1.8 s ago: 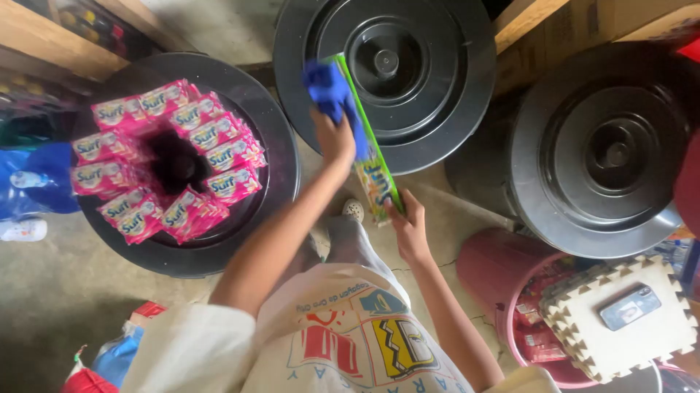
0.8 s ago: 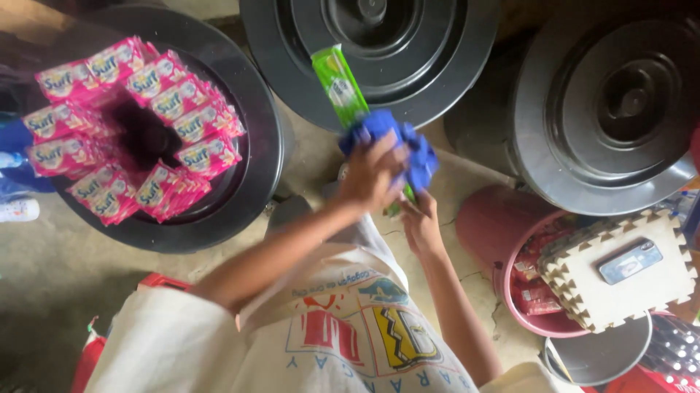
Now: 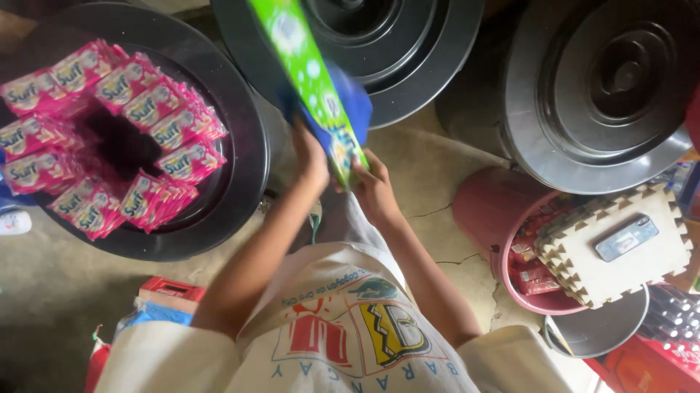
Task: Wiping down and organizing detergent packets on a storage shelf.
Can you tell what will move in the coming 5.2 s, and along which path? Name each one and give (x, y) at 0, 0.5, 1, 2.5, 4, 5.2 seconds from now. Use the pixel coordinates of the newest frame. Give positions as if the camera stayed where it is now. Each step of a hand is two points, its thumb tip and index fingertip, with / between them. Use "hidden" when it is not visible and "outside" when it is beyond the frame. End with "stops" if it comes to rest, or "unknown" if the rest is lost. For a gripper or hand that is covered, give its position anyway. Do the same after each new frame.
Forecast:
blue cleaning cloth: (341, 107) (306, 133) (276, 153) (212, 109) outside outside
long green Surf detergent bar: (314, 87) (321, 94) (286, 110) (282, 68) (292, 53) (292, 53)
left hand: (302, 113)/(308, 108) (337, 160)/(308, 146) (288, 147)/(285, 144) (187, 122)/(194, 117) outside outside
right hand: (350, 158)/(346, 156) (341, 139)/(336, 136) (296, 149)/(300, 140) (289, 93)/(295, 92) unknown

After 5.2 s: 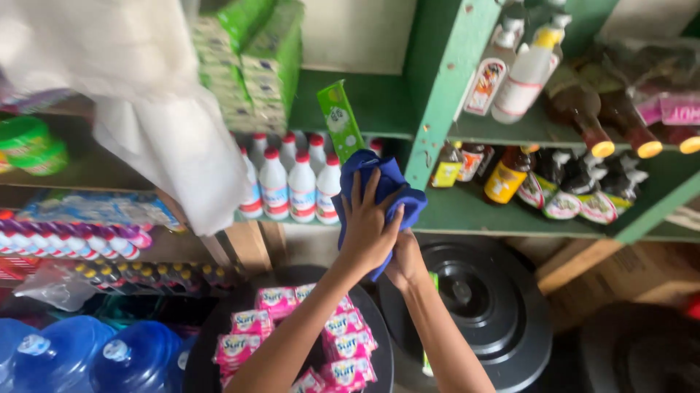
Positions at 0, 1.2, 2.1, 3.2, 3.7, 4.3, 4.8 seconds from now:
blue cleaning cloth: (377, 205) (439, 240) (460, 310) (412, 343) (390, 344) (389, 280) (333, 141)
long green Surf detergent bar: (350, 144) (445, 321) (487, 269) (439, 300) (424, 317) (427, 322) (422, 340)
left hand: (401, 210)/(405, 191) (443, 215)/(449, 230) (464, 315)/(463, 320) (419, 341)/(414, 346) (390, 332)/(380, 338) (392, 262)/(379, 270) (329, 145)/(318, 141)
right hand: (385, 238)/(388, 199) (463, 354)/(443, 346) (471, 303)/(476, 296) (443, 302)/(446, 296) (432, 314)/(434, 310) (425, 308)/(429, 301) (364, 137)/(364, 136)

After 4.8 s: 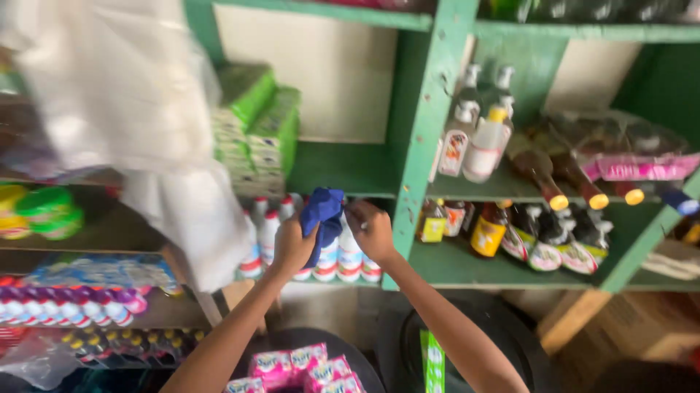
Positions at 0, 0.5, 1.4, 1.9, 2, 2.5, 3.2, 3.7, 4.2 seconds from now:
blue cleaning cloth: (322, 218) (239, 192) (205, 187) (215, 196) (232, 204) (353, 258) outside (369, 338) (392, 344)
long green Surf detergent bar: (278, 111) (278, 111) (274, 129) (288, 159) (293, 168) (328, 226) (386, 368) outside (421, 384)
left hand: (317, 222)/(309, 219) (230, 184)/(221, 170) (193, 176)/(183, 174) (201, 171)/(189, 180) (220, 185)/(216, 191) (366, 270)/(357, 241) outside (374, 326)/(379, 335) (389, 324)/(396, 336)
right hand: (346, 214)/(346, 214) (252, 141)/(255, 136) (272, 135)/(280, 140) (293, 162)/(287, 170) (310, 183)/(302, 185) (374, 281)/(359, 279) outside outside outside

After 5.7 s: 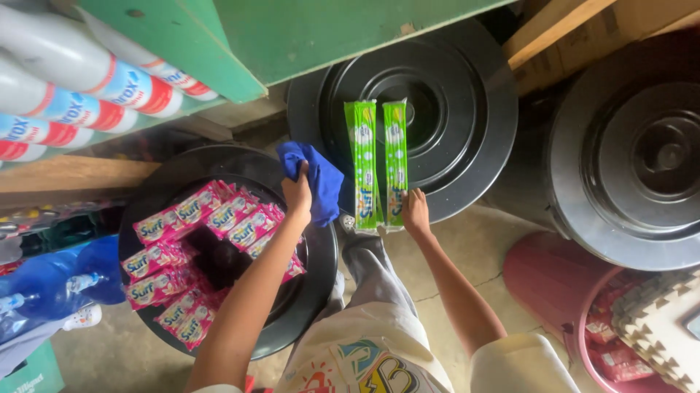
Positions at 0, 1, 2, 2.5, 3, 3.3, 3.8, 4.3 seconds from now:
blue cleaning cloth: (314, 180) (45, 182) outside outside outside outside outside outside
long green Surf detergent bar: (396, 164) (344, 247) stops
left hand: (310, 162)/(304, 176) (55, 188)/(50, 210) outside outside outside outside unknown
right hand: (403, 191)/(405, 201) (80, 158)/(74, 145) unknown

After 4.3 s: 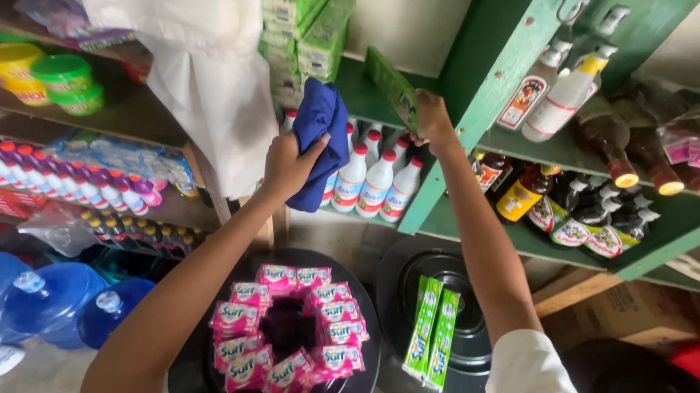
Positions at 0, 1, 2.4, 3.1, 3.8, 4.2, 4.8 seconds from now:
blue cleaning cloth: (319, 140) (445, 216) (438, 326) (414, 354) (453, 299) (452, 364) (422, 288)
long green Surf detergent bar: (394, 90) (426, 231) (457, 301) (455, 326) (464, 304) (479, 323) (441, 315)
left hand: (327, 133)/(307, 156) (447, 230)/(445, 198) (456, 341)/(444, 344) (427, 369)/(413, 370) (452, 308)/(440, 287) (449, 361)/(443, 351) (423, 309)/(424, 281)
right hand: (416, 90)/(406, 99) (469, 286)/(452, 266) (455, 346)/(438, 351) (447, 317)/(443, 330) (470, 298)/(450, 294) (460, 327)/(462, 330) (420, 331)/(452, 324)

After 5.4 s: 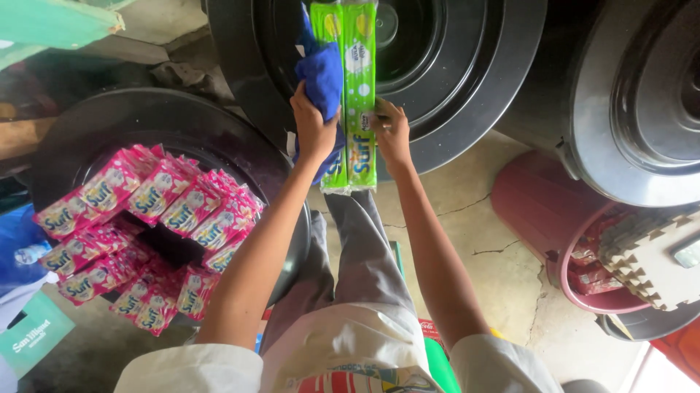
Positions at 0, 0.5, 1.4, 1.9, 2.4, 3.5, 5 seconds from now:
blue cleaning cloth: (320, 90) (319, 104) (311, 107) (324, 117) (281, 82) (211, 113) (245, 180)
long green Surf detergent bar: (330, 98) (337, 111) (362, 92) (344, 93) (301, 81) (133, 134) (133, 134)
long green Surf detergent bar: (360, 96) (367, 98) (408, 94) (373, 85) (335, 83) (280, 65) (280, 65)
left hand: (343, 108)/(305, 78) (347, 122)/(330, 110) (309, 109)/(292, 108) (347, 128)/(320, 108) (301, 106)/(278, 85) (157, 98)/(178, 85) (148, 178)/(217, 151)
right hand: (369, 114)/(375, 98) (369, 132)/(378, 124) (410, 109)/(410, 118) (379, 100)/(387, 116) (344, 93)/(351, 109) (268, 157)/(272, 129) (335, 172)/(294, 153)

